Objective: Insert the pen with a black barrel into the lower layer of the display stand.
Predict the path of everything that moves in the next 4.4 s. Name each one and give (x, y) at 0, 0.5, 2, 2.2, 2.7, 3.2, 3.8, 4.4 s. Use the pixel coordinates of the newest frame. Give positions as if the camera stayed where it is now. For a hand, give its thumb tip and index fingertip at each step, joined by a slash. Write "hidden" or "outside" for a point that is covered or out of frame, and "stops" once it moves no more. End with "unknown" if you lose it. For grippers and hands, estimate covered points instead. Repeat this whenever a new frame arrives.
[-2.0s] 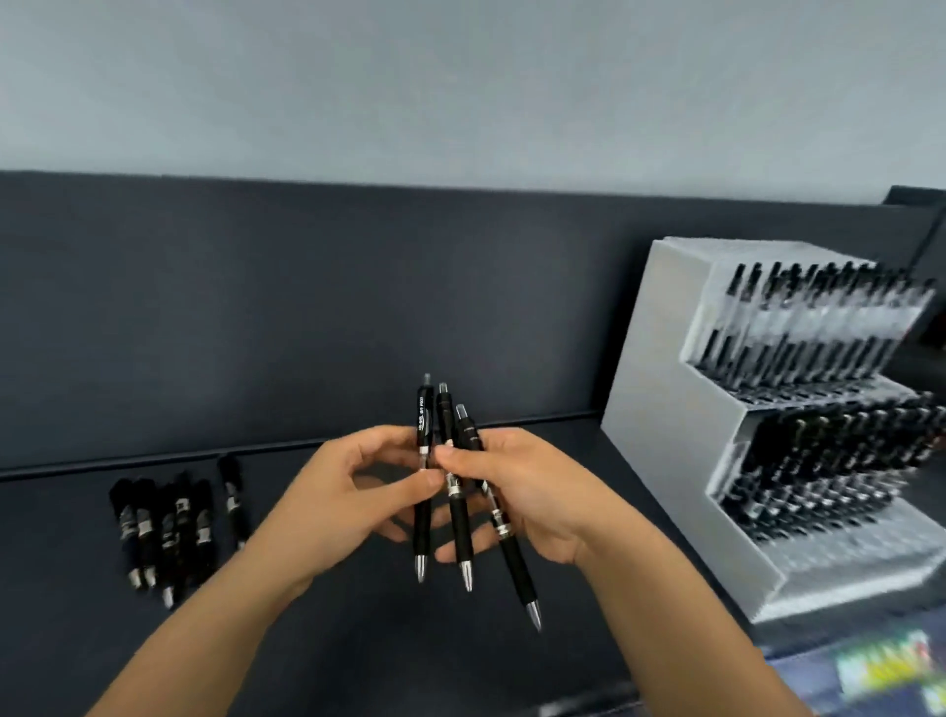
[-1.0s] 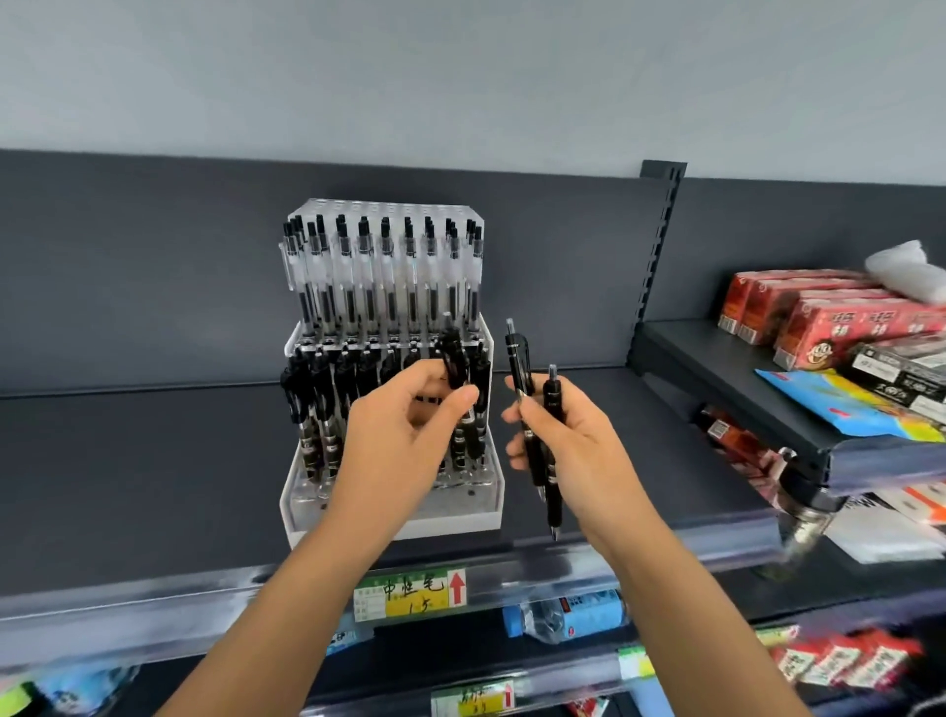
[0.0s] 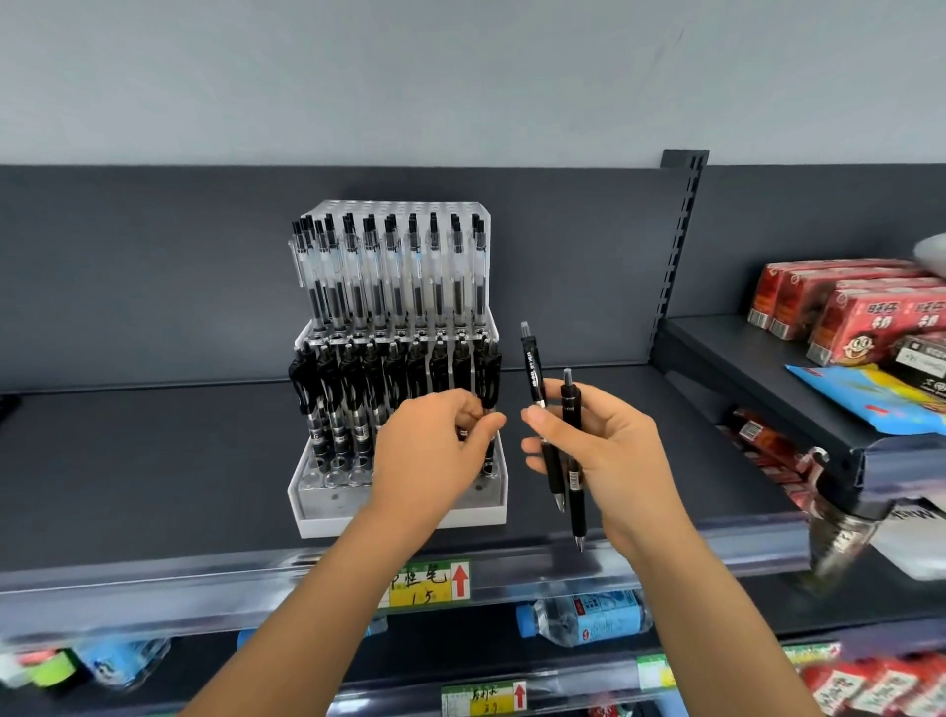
black barrel click pen: (542, 417) (578, 429) (447, 375) (450, 388) (464, 405) stops
black barrel click pen: (573, 458) (612, 480) (588, 441) (582, 470) (557, 463) (562, 460) (528, 470) (494, 466)
left hand: (505, 406)/(489, 411) (504, 413)/(486, 419) (448, 366)/(446, 361) (453, 374)/(454, 374) (466, 406)/(462, 399) (475, 403)/(460, 404) (476, 404)/(456, 412) (518, 443)/(520, 420)
right hand: (531, 413)/(533, 390) (567, 420)/(568, 400) (583, 408)/(548, 424) (569, 424)/(537, 411) (529, 435)/(548, 418) (542, 417)/(551, 397) (515, 420)/(524, 402) (506, 414)/(493, 388)

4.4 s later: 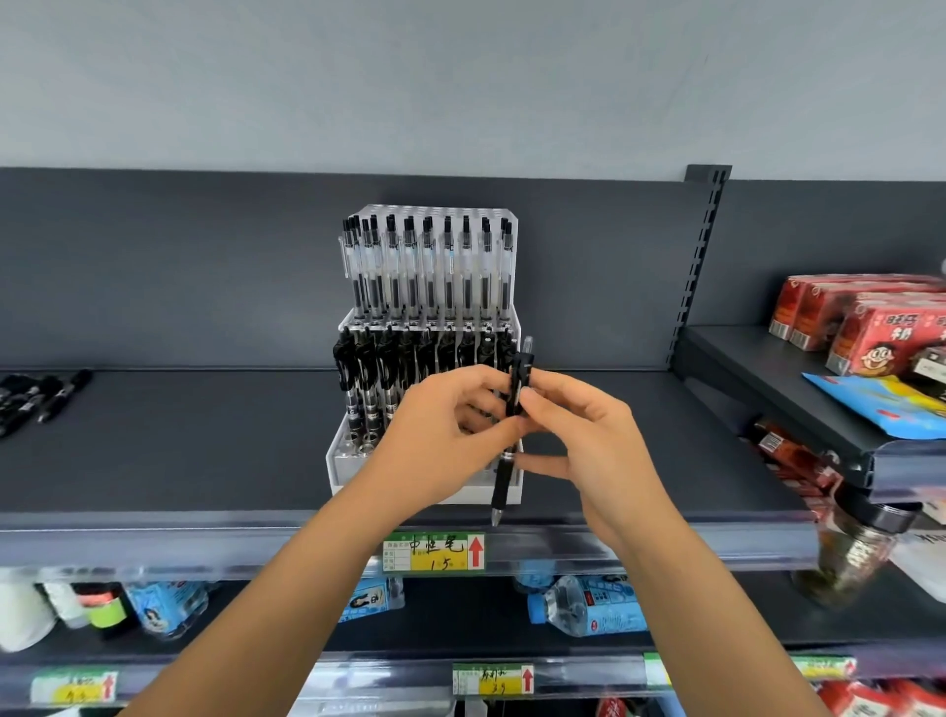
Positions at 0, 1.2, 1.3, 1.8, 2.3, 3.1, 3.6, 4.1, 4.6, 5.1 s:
black barrel click pen: (511, 429) (467, 389) (467, 390) (468, 393) (465, 378) hidden hidden hidden hidden hidden
black barrel click pen: hidden hidden hidden hidden hidden hidden outside outside (5, 340) (9, 395)
black barrel click pen: (65, 395) (65, 395) (65, 395) (65, 395) (65, 395) (65, 395) (65, 395) (55, 405) outside (0, 402)
left hand: (533, 419)/(537, 398) (473, 397)/(461, 389) (473, 397)/(460, 390) (477, 405)/(462, 400) (406, 473)/(368, 449) outside outside (20, 348)/(24, 349) outside/(10, 319) (4, 379)/(31, 379)
right hand: (524, 393)/(514, 370) (502, 461)/(518, 396) (498, 463)/(512, 398) (493, 468)/(510, 400) (423, 457)/(419, 378) outside outside/(20, 374) (49, 384)/(63, 385) outside outside

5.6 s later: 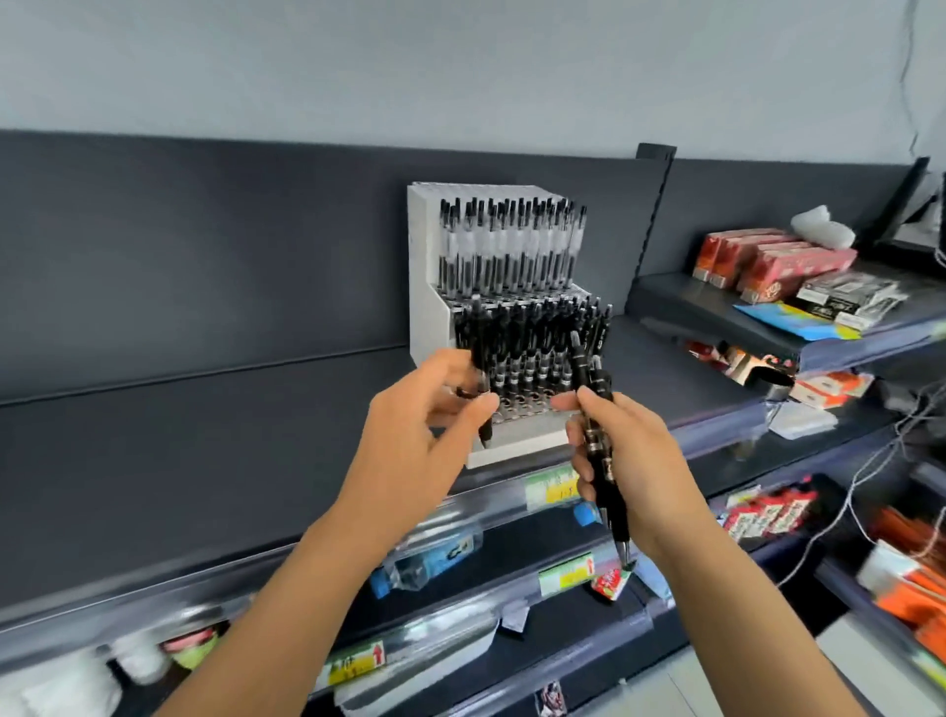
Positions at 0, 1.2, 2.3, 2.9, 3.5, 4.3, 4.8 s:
black barrel click pen: (482, 370) (555, 356) hidden (565, 357) stops
black barrel click pen: (590, 414) (641, 340) (589, 367) (559, 324) (546, 346) (545, 356) (545, 360)
black barrel click pen: (609, 461) (659, 366) (619, 383) (626, 356) (621, 369) (598, 365) (595, 369)
left hand: (493, 395)/(498, 373) (567, 357)/(549, 335) (597, 331)/(591, 330) (568, 322)/(571, 309) (556, 340)/(549, 346) (556, 365)/(549, 359) (543, 379)/(539, 348)
right hand: (576, 392)/(550, 407) (634, 327)/(622, 325) (589, 357)/(572, 340) (600, 338)/(588, 331) (611, 349)/(596, 335) (593, 349)/(585, 329) (587, 353)/(583, 331)

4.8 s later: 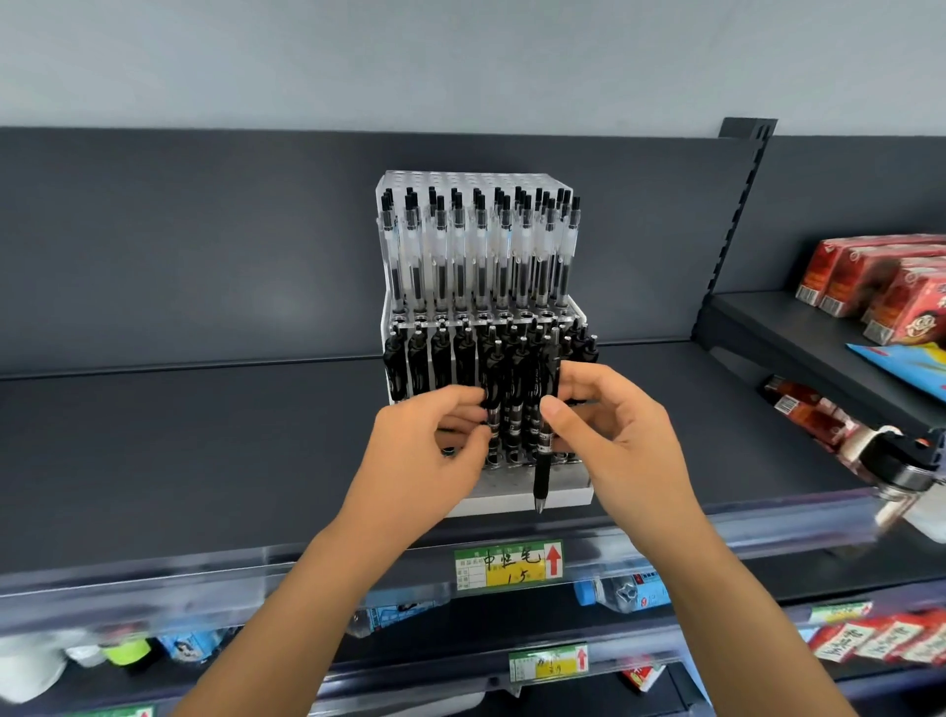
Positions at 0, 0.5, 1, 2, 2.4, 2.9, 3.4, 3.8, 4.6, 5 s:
black barrel click pen: (547, 426) (502, 421) (454, 378) (467, 397) (470, 399) hidden hidden hidden hidden hidden
left hand: (485, 427)/(488, 385) (524, 438)/(517, 404) (480, 396)/(461, 368) (488, 420)/(467, 417) (496, 451)/(459, 427) (377, 566)/(295, 505) outside outside outside outside
right hand: (541, 401)/(540, 370) (509, 389)/(506, 362) (522, 399)/(509, 383) (529, 448)/(526, 395) (522, 476)/(522, 410) (419, 525)/(410, 455) outside outside outside outside

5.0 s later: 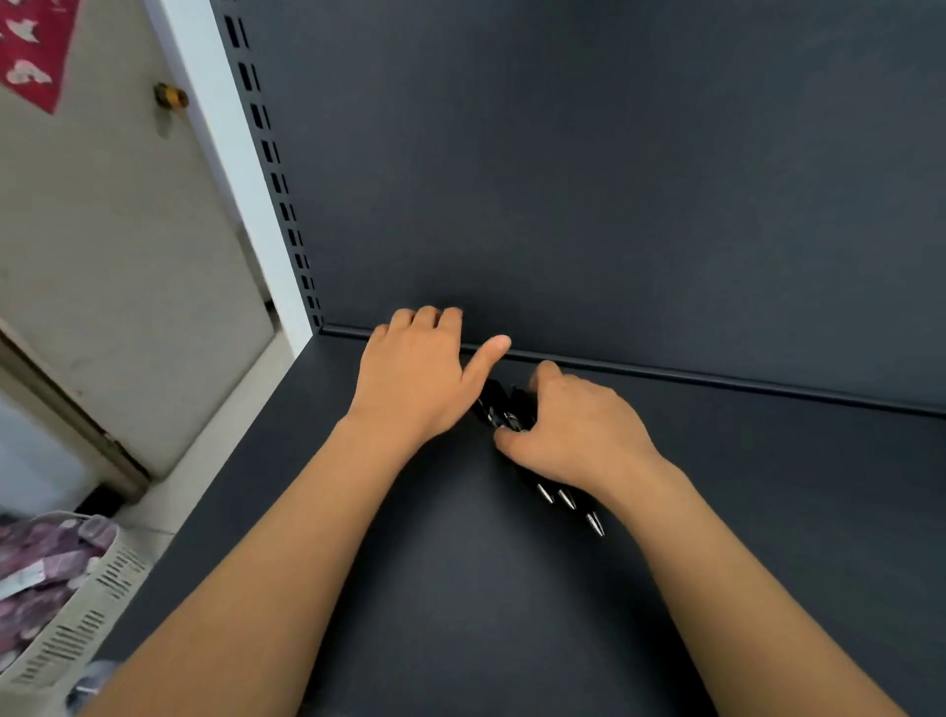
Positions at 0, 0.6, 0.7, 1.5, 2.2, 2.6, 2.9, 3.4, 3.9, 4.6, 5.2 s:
black barrel click pen: (506, 432) (514, 361) (516, 385) outside hidden hidden hidden hidden hidden outside outside
black barrel click pen: (559, 470) (547, 381) (551, 388) outside hidden hidden hidden hidden hidden outside hidden
black barrel click pen: (529, 444) (554, 446) (545, 440) outside hidden hidden hidden hidden hidden hidden hidden
left hand: (502, 334)/(454, 309) (507, 333)/(500, 315) (513, 339)/(509, 321) outside unknown
right hand: (491, 426)/(529, 391) (512, 366)/(517, 394) (506, 362)/(495, 384) outside/(910, 630) unknown

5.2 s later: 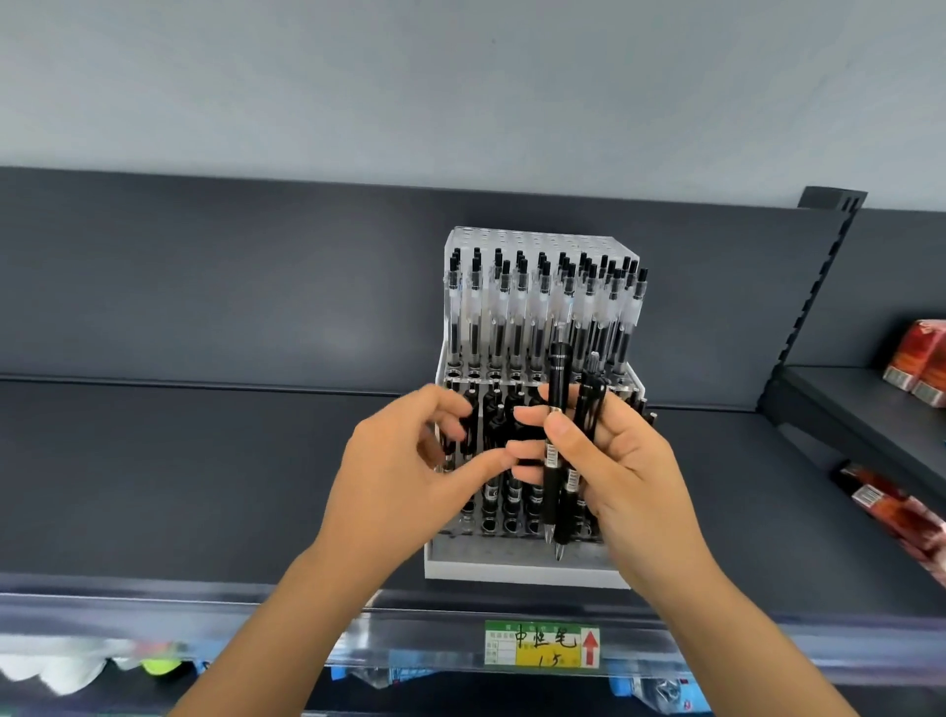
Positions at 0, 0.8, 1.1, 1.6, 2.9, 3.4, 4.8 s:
black barrel click pen: (556, 432) (492, 432) (487, 425) (465, 427) (469, 458) hidden (470, 466)
black barrel click pen: (578, 458) (547, 479) (552, 463) (587, 467) (555, 518) (509, 515) (446, 462)
left hand: (516, 452)/(482, 414) (490, 393)/(514, 369) (488, 403)/(506, 371) (470, 418)/(475, 389) (480, 466)/(464, 467) (532, 514)/(523, 450) (457, 483)/(444, 468)
right hand: (554, 422)/(535, 394) (503, 458)/(494, 423) (512, 431)/(504, 410) (569, 427)/(538, 425) (522, 510)/(556, 429) (513, 442)/(518, 431) (563, 561)/(544, 515)

